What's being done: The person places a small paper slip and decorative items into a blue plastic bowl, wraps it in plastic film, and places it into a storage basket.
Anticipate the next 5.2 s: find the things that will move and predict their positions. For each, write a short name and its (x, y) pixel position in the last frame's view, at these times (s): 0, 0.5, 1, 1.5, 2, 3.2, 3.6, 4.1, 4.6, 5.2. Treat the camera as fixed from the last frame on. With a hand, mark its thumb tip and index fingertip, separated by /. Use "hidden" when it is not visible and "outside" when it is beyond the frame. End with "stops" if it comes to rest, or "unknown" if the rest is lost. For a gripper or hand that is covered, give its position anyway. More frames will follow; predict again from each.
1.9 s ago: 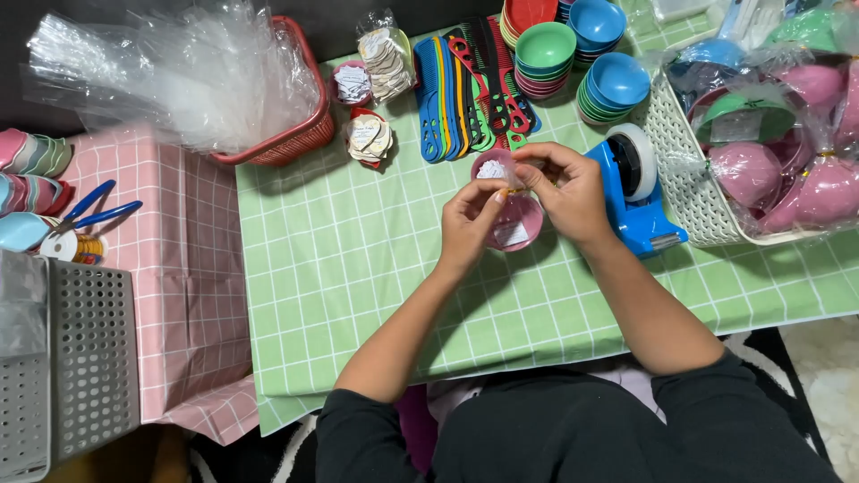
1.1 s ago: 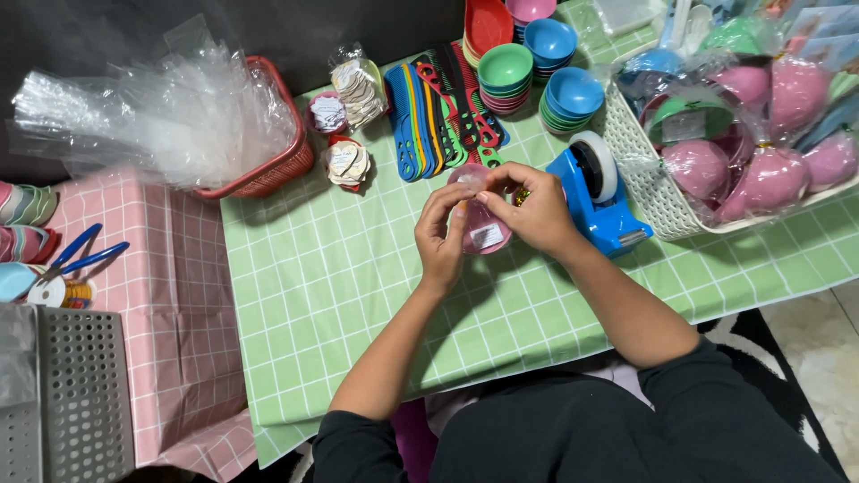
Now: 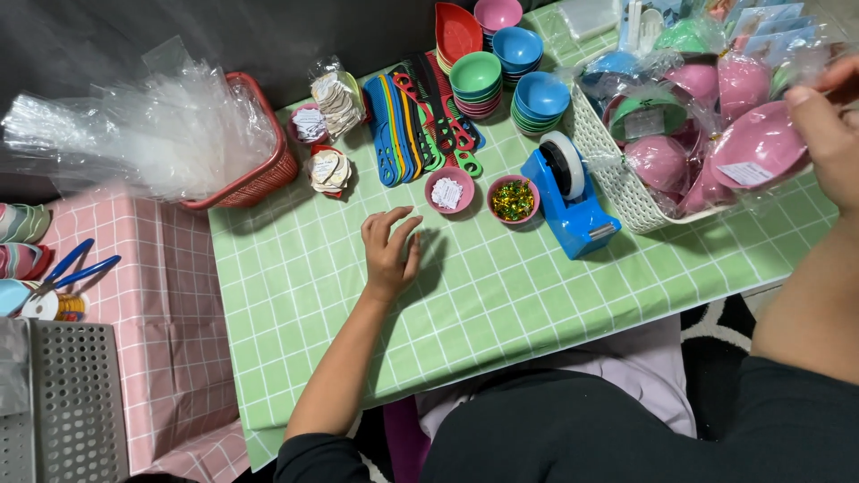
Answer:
pink bowl wrapped in plastic: (758, 148) (669, 114) (638, 133) (638, 133) hidden (676, 141) (662, 119) (656, 126) (663, 125) (663, 125)
left hand: (415, 235)/(418, 219) (396, 222)/(401, 214) (393, 220)/(398, 213) (395, 222)/(400, 215) (395, 222)/(401, 217) (393, 222)/(401, 216) (397, 222)/(403, 217) (397, 222)/(404, 218) (395, 220)/(401, 216) (388, 216)/(394, 211)
right hand: (796, 95)/(813, 82) (639, 46)/(712, 55) (671, 102)/(691, 81) (521, 117)/(537, 89) (599, 116)/(596, 127) (685, 162)/(690, 119) (669, 129)/(653, 91) (641, 166)/(650, 96) (538, 126)/(536, 111) (547, 108)/(550, 116)

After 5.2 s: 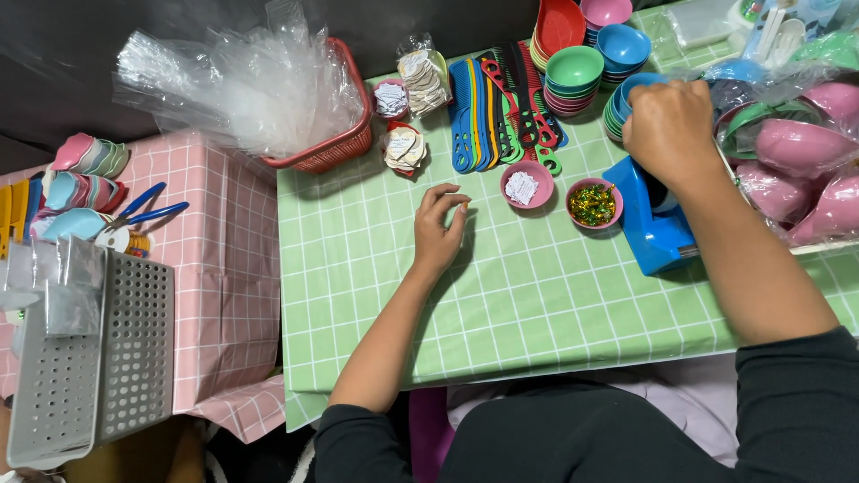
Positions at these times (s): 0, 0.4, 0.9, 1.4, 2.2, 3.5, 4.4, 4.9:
small blue plastic bowl: (636, 93) (581, 154) (537, 240) (541, 244) (543, 229) stops
clear plastic bag: hidden hidden hidden (170, 68) (441, 169) (469, 209) (450, 175) (443, 186)
left hand: (462, 205)/(468, 201) (370, 178)/(374, 167) (190, 78)/(159, 71) (96, 35)/(99, 32) (445, 195)/(406, 154) (463, 209)/(460, 199) (427, 200)/(409, 187) (429, 197)/(402, 173)
right hand: (647, 118)/(650, 126) (583, 190)/(580, 183) (544, 268)/(541, 264) (545, 272)/(542, 268) (531, 266)/(538, 246) (484, 154)/(483, 163) (475, 176)/(484, 131) (477, 221)/(459, 177)

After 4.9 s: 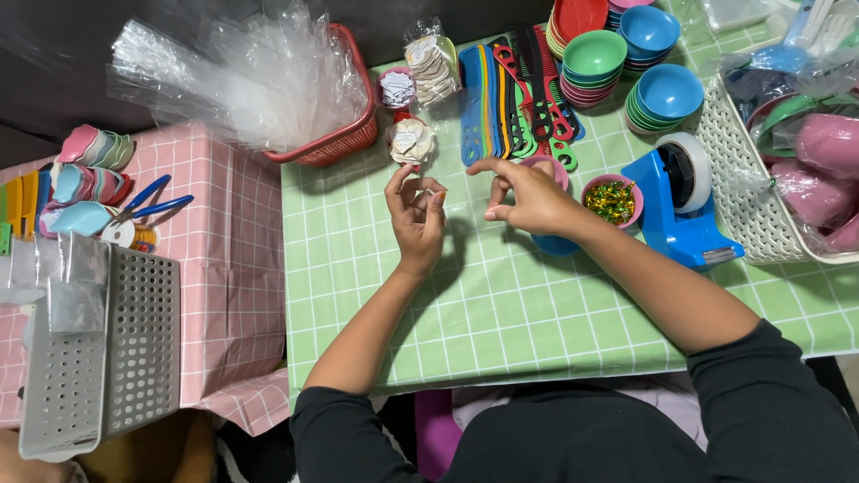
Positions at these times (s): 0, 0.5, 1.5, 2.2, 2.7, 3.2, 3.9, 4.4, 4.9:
small blue plastic bowl: (554, 240) (554, 240) (554, 240) (554, 240) (554, 240) (560, 230) (545, 221) (524, 159) (485, 161)
clear plastic bag: (452, 181) (479, 207) (491, 193) (483, 149) (481, 147) (452, 182) (473, 240) (485, 243) (495, 247)
left hand: (437, 193)/(408, 168) (463, 239)/(432, 177) (479, 215)/(473, 177) (476, 209)/(474, 174) (474, 206)/(460, 163) (441, 186)/(439, 164) (454, 190)/(456, 182) (469, 204)/(460, 202) (479, 208)/(483, 208)
right hand: (488, 218)/(469, 171) (500, 159)/(499, 163) (524, 141)/(520, 144) (501, 185)/(520, 110) (512, 198)/(503, 126) (529, 203)/(527, 192) (545, 198)/(539, 193) (550, 151)/(557, 137) (503, 180)/(512, 137)

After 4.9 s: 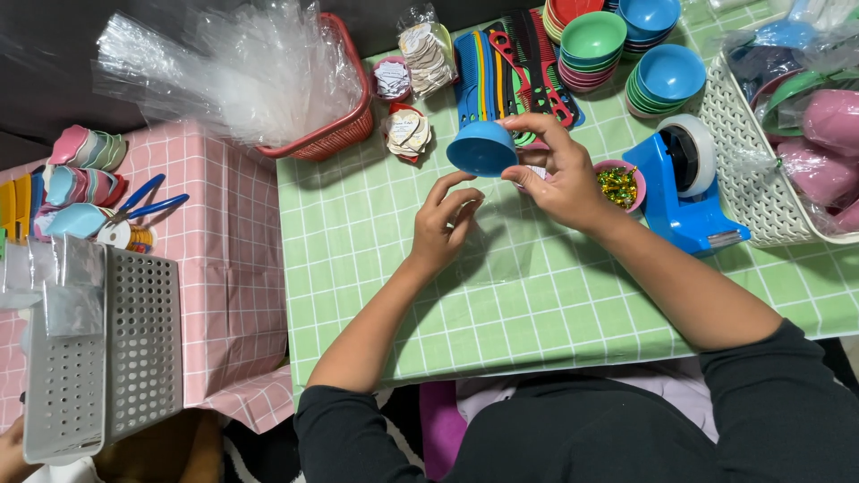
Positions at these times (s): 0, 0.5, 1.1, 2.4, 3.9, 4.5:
small blue plastic bowl: (482, 149) (479, 162) (480, 169) (474, 175) (470, 178) (481, 175)
left hand: (477, 198)/(482, 198) (473, 197)/(471, 194) (469, 194)/(458, 188) (458, 184)/(446, 155) (465, 185)/(448, 155) (469, 188)/(457, 156)
right hand: (501, 169)/(509, 125) (498, 175)/(491, 140) (502, 175)/(491, 143) (496, 195)/(480, 145) (495, 175)/(490, 133) (542, 163)/(525, 161)

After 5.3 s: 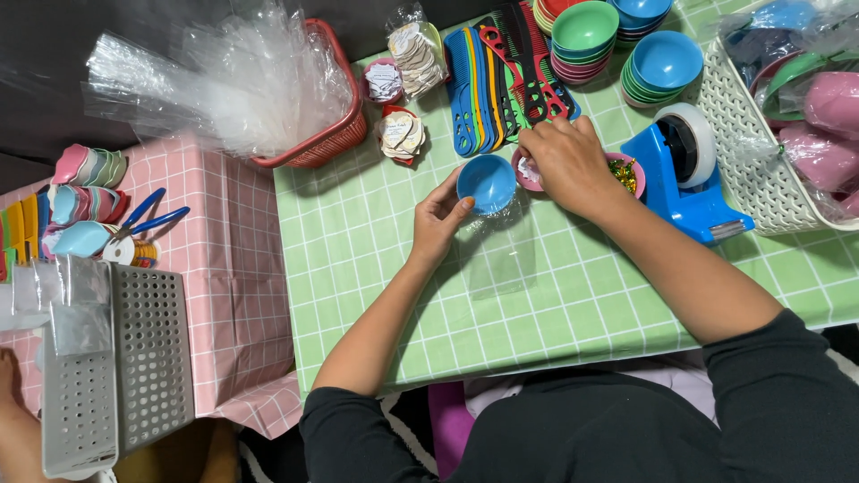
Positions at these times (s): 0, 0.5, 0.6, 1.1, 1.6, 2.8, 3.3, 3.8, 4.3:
small blue plastic bowl: (486, 184) (486, 184) (487, 184) (482, 185) (473, 181) (477, 200) (471, 199) (470, 216) (467, 230)
clear plastic bag: (498, 247) (500, 247) (500, 247) (504, 248) (487, 241) (490, 238) (494, 236) (482, 247) (473, 243)
small white paper slip: hidden (530, 170) (528, 169) (481, 182) (473, 176) (476, 198) (472, 198) (473, 216) (468, 229)
left hand: (473, 200)/(462, 166) (473, 200)/(462, 166) (474, 200)/(463, 165) (474, 200)/(462, 167) (453, 187)/(451, 159) (452, 187)/(460, 167) (441, 186)/(440, 188) stops
right hand: (530, 161)/(532, 155) (534, 139)/(531, 139) (522, 137)/(517, 142) (488, 167)/(475, 172) (499, 182)/(472, 147) (486, 174)/(469, 168) (482, 179)/(484, 172) (477, 181)/(485, 185) (470, 209)/(472, 191)

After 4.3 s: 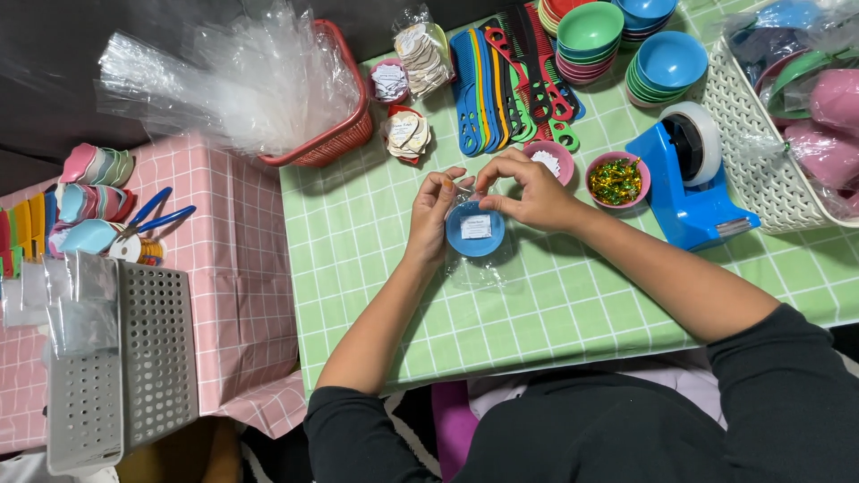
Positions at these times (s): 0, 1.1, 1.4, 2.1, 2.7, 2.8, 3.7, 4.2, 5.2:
small blue plastic bowl: (474, 228) (495, 213) (490, 214) (473, 193) (472, 194) (474, 192) (495, 170) (552, 172) (573, 162)
clear plastic bag: (479, 241) (496, 203) (491, 201) (481, 183) (480, 178) (480, 175) (501, 143) (551, 137) (570, 130)
small white paper slip: (475, 227) (494, 209) (485, 209) (473, 193) (473, 192) (476, 191) (498, 172) (550, 172) (562, 167)
left hand: (450, 179)/(452, 186) (469, 188)/(477, 170) (468, 187)/(474, 166) (503, 213)/(461, 164) (495, 214)/(458, 160) (496, 214)/(460, 161) (495, 211)/(448, 161) (471, 191)/(440, 152) (578, 89)/(567, 112)
right hand: (477, 207)/(479, 189) (495, 160)/(505, 162) (491, 166)/(503, 169) (496, 156)/(508, 158) (503, 149)/(500, 152) (511, 139)/(499, 129) (510, 152)/(538, 89) (566, 144)/(566, 93) (551, 164)/(557, 115)

